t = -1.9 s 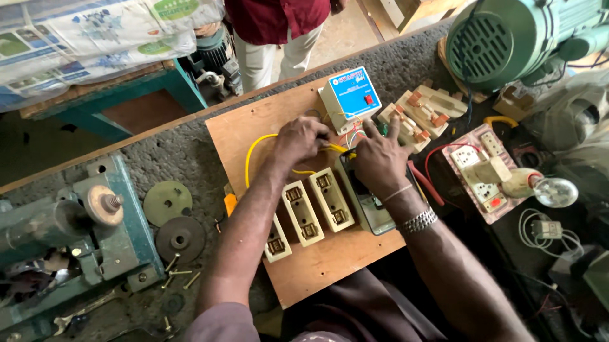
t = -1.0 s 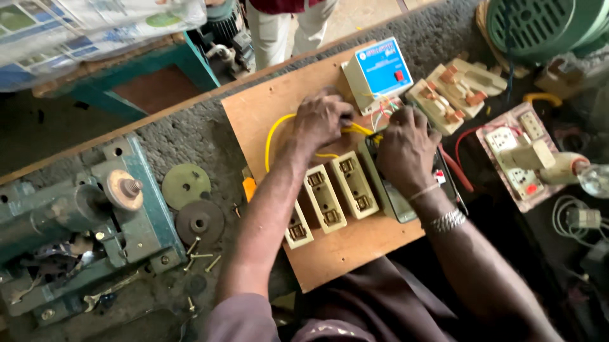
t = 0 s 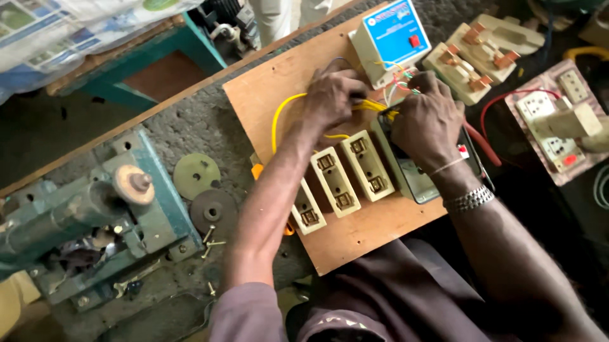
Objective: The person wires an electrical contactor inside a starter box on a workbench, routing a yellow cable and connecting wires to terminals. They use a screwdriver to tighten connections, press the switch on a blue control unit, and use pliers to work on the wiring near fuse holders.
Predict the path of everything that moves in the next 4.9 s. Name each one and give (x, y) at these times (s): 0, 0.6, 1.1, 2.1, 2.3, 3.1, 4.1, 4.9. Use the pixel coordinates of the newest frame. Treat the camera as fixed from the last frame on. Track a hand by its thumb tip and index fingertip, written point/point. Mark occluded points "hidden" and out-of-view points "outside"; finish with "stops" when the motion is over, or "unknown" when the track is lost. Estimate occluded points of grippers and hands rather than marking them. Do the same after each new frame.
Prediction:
bunch of thick yellow wires: (364, 105) (370, 106) (370, 105) (372, 103) (375, 104) (378, 106) (386, 112) (392, 117)
left hand: (361, 97)/(367, 96) (367, 103)/(375, 98) (362, 98)/(370, 99) (363, 97)/(369, 96) (361, 95)/(371, 94) (369, 101)/(372, 100) (381, 111)/(382, 107) (378, 113)/(384, 111)
right hand: (402, 119)/(405, 113) (401, 120)/(413, 117) (400, 121)/(405, 117) (402, 122)/(410, 117) (405, 126)/(412, 119) (414, 131)/(415, 120) (418, 127)/(425, 117) (420, 115)/(432, 104)

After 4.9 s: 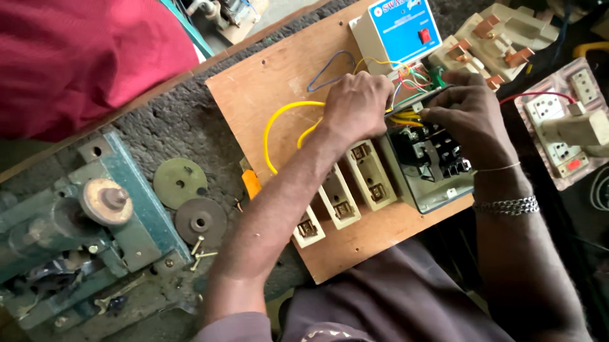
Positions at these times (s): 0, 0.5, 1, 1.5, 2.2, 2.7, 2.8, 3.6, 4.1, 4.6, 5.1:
bunch of thick yellow wires: (392, 115) (375, 108) (371, 105) (374, 107) (378, 107) (380, 104) (332, 111) (355, 108) (359, 104) (317, 110) (318, 112)
green-handled screwdriver with yellow shaft: (439, 78) (439, 78) (439, 78) (439, 78) (439, 78) (439, 78) (439, 78) (439, 78) (439, 78) (439, 78) (452, 114)
left hand: (377, 110)/(383, 108) (363, 112)/(360, 107) (354, 106)/(351, 105) (361, 111)/(359, 105) (359, 109)/(356, 107) (363, 105)/(367, 100) (400, 108)/(398, 93) (422, 107)/(415, 102) (428, 106)/(439, 106) (427, 113)/(429, 117) (408, 122)/(426, 115)
right hand: (422, 114)/(434, 102) (423, 105)/(429, 105) (426, 96)/(427, 96) (429, 104)/(432, 103) (435, 98)/(433, 98) (438, 85)/(444, 86) (439, 84)/(445, 84) (417, 159)/(438, 105) (493, 106)/(472, 95) (461, 143)/(455, 129) (451, 130)/(455, 115)

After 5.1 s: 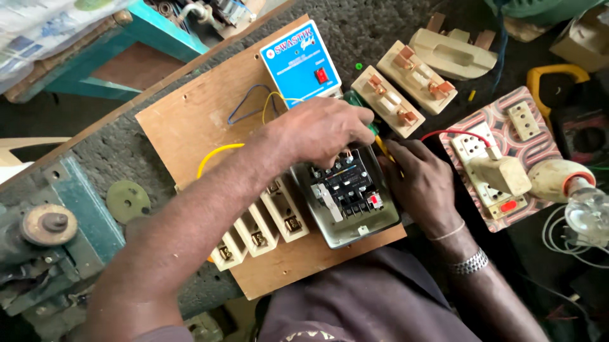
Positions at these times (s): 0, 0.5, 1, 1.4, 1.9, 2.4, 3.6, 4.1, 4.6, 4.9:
bunch of thick yellow wires: (233, 146) (240, 146) (259, 141) (261, 141) (261, 141) (263, 141) (252, 151) stops
green-handled screwdriver with yellow shaft: (382, 144) (395, 132) (490, 224) (417, 210) (407, 211) (354, 305) (346, 235) (371, 267) (397, 230) (432, 224)
left hand: (335, 151)/(350, 146) (349, 149)/(350, 138) (359, 139)/(352, 131) (363, 137)/(357, 130) (362, 137)/(358, 129) (359, 138)/(356, 130) (396, 174)/(423, 158) (413, 198)/(401, 160) (412, 177)/(399, 139) (390, 165)/(405, 149)
right hand: (382, 161)/(387, 145) (405, 140)/(416, 133) (504, 162)/(572, 142) (427, 138)/(500, 123) (416, 153)/(471, 122) (506, 265)/(489, 166) (570, 248)/(503, 236) (550, 280)/(459, 173) (470, 275)/(417, 173) (431, 233)/(403, 175)

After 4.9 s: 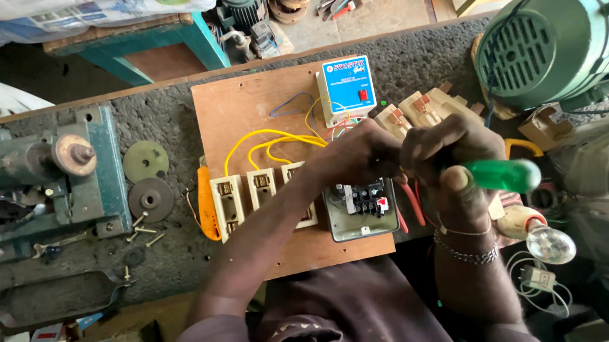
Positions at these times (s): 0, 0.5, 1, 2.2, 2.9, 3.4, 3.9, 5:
bunch of thick yellow wires: (299, 139) (289, 137) (286, 137) (299, 136) (310, 139) (303, 138) (299, 137) (260, 136)
green-handled screwdriver with yellow shaft: (462, 173) (494, 154) (402, 160) (395, 186) stops
left hand: (401, 176)/(417, 164) (365, 167)/(373, 162) (365, 166)/(364, 160) (356, 169)/(363, 164) (317, 145)/(316, 140) (300, 131)/(298, 132) (299, 134)/(298, 131) (291, 104)/(287, 96)
right hand: (461, 177)/(431, 160) (510, 132)/(505, 115) (400, 161)/(404, 152) (376, 167)/(376, 160) (379, 167)/(376, 162) (381, 170)/(383, 168) (385, 163)/(368, 157) (413, 166)/(407, 158)

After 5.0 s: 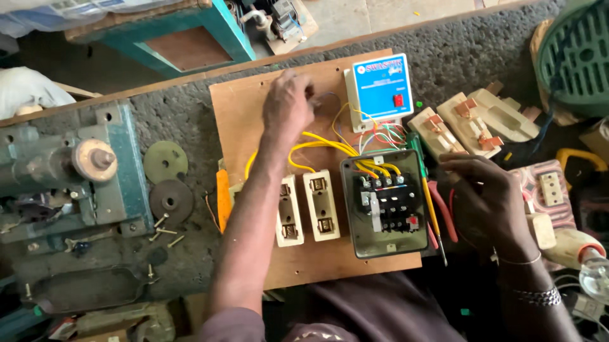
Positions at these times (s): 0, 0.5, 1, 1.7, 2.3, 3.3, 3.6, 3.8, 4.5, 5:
thin dark blue wire: (328, 93) (335, 90) hidden hidden (372, 121) (389, 146) (391, 146) (391, 144) (375, 132) (423, 26)
left hand: (316, 99)/(312, 91) (321, 102)/(318, 98) (337, 107)/(342, 91) (378, 90)/(375, 84) (369, 127)/(366, 122) (378, 140)/(381, 141) (382, 140)/(387, 138) (384, 140)/(389, 137) (385, 115)/(384, 110) (384, 137)/(389, 121)
right hand: (452, 177)/(444, 166) (439, 173)/(431, 158) (358, 111)/(354, 88) (389, 41)/(390, 44) (394, 123)/(393, 114) (411, 142)/(399, 135) (405, 142)/(401, 138) (401, 135)/(403, 134) (379, 118)/(368, 101) outside

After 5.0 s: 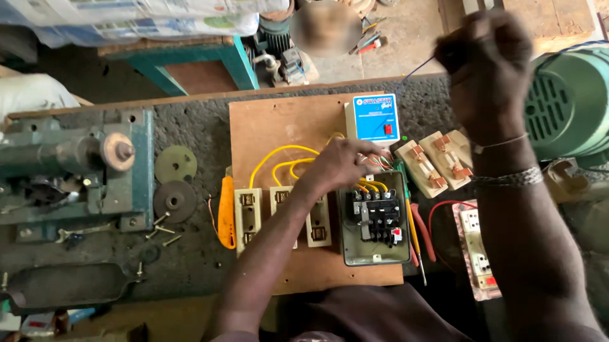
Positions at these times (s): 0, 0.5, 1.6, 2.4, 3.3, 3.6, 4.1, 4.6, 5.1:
thin dark blue wire: (407, 77) (362, 127) (356, 132) hidden hidden hidden hidden hidden (385, 167)
left hand: (373, 165)/(378, 152) (340, 165)/(338, 160) (345, 182)/(345, 167) (344, 186)/(339, 190) (330, 181)/(329, 181) (335, 182)/(329, 182) (335, 188)/(329, 189) (346, 157)/(349, 157) (373, 171)/(371, 160)
right hand: (481, 21)/(477, 28) (391, 167)/(379, 158) (368, 183)/(357, 179) (359, 177)/(343, 175) (345, 167)/(338, 160) (349, 164)/(338, 160) (348, 168)/(336, 163) (374, 150)/(365, 132) (398, 182)/(398, 165)

